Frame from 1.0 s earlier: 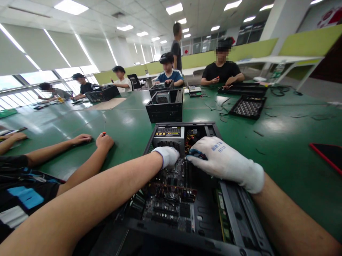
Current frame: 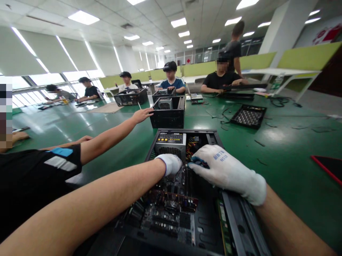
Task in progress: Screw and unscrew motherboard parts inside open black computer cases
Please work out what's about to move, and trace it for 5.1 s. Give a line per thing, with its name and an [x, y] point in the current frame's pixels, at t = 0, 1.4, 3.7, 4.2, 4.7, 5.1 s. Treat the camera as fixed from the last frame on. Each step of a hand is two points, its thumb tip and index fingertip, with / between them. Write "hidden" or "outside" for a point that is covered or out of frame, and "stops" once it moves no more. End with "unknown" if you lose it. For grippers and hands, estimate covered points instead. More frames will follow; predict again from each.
black computer case with dark motherboard: [182, 193] [182, 193] [102, 168] [94, 161] [95, 153] [95, 150]
black computer case with green motherboard: [167, 95] [167, 95] [167, 95] [167, 95] [152, 113] [155, 114]
left hand: [172, 179]/[176, 172] [186, 166]/[184, 165] [149, 197]/[145, 181] [138, 170]/[134, 163] [135, 162]/[132, 153] [135, 163]/[132, 154]
right hand: [190, 166]/[193, 161] [197, 155]/[197, 151] unknown

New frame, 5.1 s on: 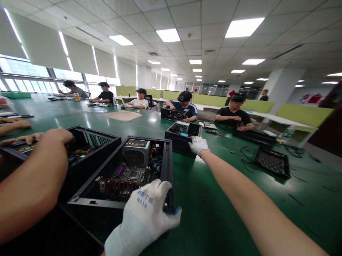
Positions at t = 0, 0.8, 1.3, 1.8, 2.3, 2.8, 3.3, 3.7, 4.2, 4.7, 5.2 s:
black computer case with dark motherboard: [131, 178] [130, 181] [99, 158] stops
black computer case with green motherboard: [183, 138] [203, 162] [210, 176] [230, 203] outside outside outside outside outside outside outside
CPU cooler with turquoise fan: [184, 134] [184, 134] [184, 134] [184, 134] [184, 134] [184, 134] [197, 211] [198, 210] [200, 207] [202, 205] [218, 201]
left hand: [177, 207]/[171, 191] [178, 205]/[172, 190] [179, 194]/[172, 185] [210, 233]/[199, 224] outside outside unknown
right hand: [190, 143]/[192, 139] [211, 167]/[219, 166] [216, 185]/[225, 186] outside outside unknown

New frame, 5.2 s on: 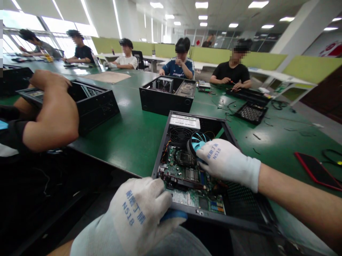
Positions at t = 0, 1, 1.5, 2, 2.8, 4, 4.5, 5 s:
CPU cooler with turquoise fan: [199, 145] [209, 138] [210, 137] [208, 137] [209, 137] stops
left hand: [182, 212]/[164, 208] [178, 205]/[172, 200] [192, 159]/[193, 155] [182, 161]/[187, 156] [187, 160]/[190, 152] unknown
right hand: [198, 159]/[203, 159] [207, 143]/[211, 137] [208, 139]/[211, 131] [208, 139]/[209, 130] [209, 140]/[210, 133] stops

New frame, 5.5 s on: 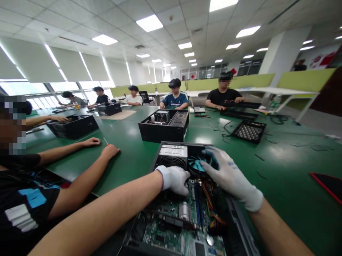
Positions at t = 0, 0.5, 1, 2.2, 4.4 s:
black computer case with green motherboard: [186, 206] [184, 196] [155, 186] [93, 146] [93, 146]
black computer case with blue motherboard: [165, 125] [165, 125] [165, 125] [164, 129] [185, 196]
left hand: [188, 195]/[187, 181] [193, 199]/[187, 193] [112, 157]/[123, 158] [150, 194]/[151, 196] [157, 241]/[147, 250]
right hand: [202, 162]/[203, 151] [220, 180]/[216, 164] [175, 169]/[179, 154] [164, 131]/[166, 126] [208, 242]/[216, 234]

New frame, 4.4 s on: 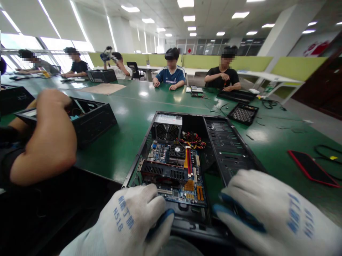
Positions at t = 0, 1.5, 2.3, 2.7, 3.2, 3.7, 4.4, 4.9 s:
CPU cooler with black square fan: [177, 151] [185, 135] [188, 131] [187, 133] [187, 133] [190, 132] stops
left hand: [168, 211]/[159, 219] [169, 212]/[158, 216] [166, 211]/[160, 216] [166, 210]/[159, 216] [166, 209]/[159, 215] [165, 209]/[162, 213] [179, 158]/[178, 153] [174, 161]/[178, 152]
right hand: [219, 209]/[223, 201] [182, 140]/[190, 132] [186, 139]/[191, 131] [185, 139]/[189, 132] [190, 139]/[189, 133] [195, 135]/[198, 131] [216, 131]/[211, 129] [215, 135]/[210, 133]

